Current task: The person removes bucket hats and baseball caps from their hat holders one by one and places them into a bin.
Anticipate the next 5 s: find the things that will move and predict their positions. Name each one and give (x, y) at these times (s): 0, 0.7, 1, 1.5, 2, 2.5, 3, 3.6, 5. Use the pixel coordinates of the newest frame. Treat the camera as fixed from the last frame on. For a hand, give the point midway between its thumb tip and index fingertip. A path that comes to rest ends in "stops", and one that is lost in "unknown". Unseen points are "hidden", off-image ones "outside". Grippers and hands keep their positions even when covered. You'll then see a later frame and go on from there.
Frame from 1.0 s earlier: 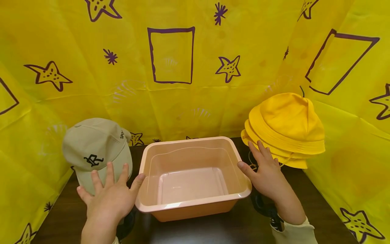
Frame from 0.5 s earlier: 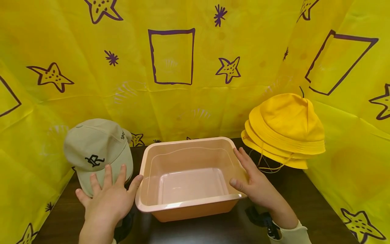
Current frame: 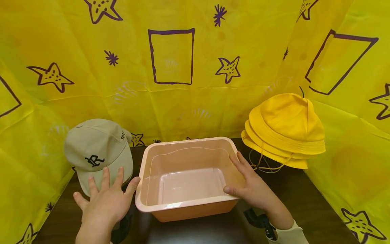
left hand: (125, 174) (121, 175) (114, 176) (75, 181) (81, 186) (84, 192) (84, 189) (80, 192) unknown

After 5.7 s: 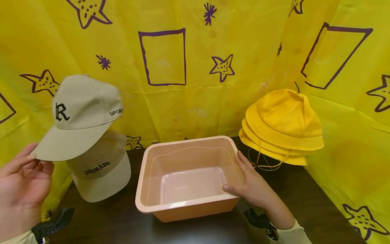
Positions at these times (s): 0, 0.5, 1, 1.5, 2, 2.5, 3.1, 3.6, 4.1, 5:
khaki baseball cap with R logo: hidden (125, 128) (146, 144) (168, 162) (181, 171) (190, 173) (197, 175) (198, 176) (197, 177) (195, 182)

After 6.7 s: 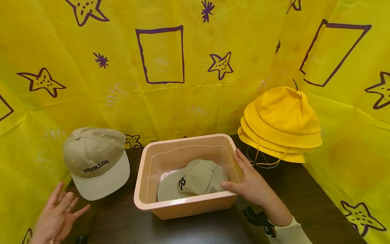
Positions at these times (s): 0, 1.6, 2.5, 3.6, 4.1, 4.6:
khaki COLORADO baseball cap: (96, 161) (96, 163) (91, 154) (78, 131) (81, 126) (90, 124)
left hand: (58, 188) (76, 194) (58, 192) (41, 168) (40, 161) (43, 156)

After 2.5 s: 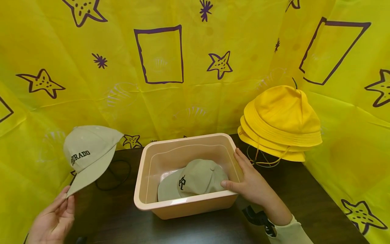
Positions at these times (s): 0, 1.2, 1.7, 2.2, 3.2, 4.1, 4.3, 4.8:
khaki COLORADO baseball cap: (90, 155) (77, 131) (80, 127) (89, 124) (119, 134) (146, 149) (153, 153) (168, 167)
left hand: (58, 193) (41, 169) (39, 162) (42, 157) (68, 157) (93, 160) (100, 160) (118, 163)

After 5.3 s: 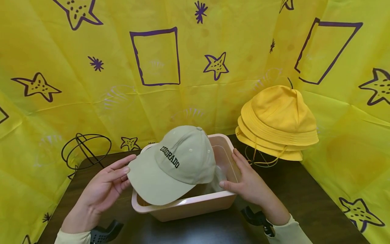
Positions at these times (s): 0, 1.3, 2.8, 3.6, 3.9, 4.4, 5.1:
khaki COLORADO baseball cap: (175, 163) (185, 167) (185, 172) (197, 178) (197, 178) (201, 178) (202, 177)
left hand: (128, 163) (146, 160) (150, 157) (191, 169) (197, 175) (201, 181) (210, 187)

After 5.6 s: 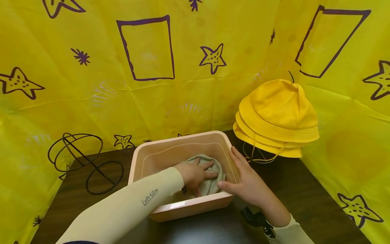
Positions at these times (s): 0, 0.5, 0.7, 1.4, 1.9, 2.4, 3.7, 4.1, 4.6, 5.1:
khaki COLORADO baseball cap: (202, 177) (201, 177) (201, 177) (200, 178) (201, 179) (184, 187) stops
left hand: (209, 188) (209, 191) (208, 190) (207, 190) (207, 188) (199, 185) (133, 186) stops

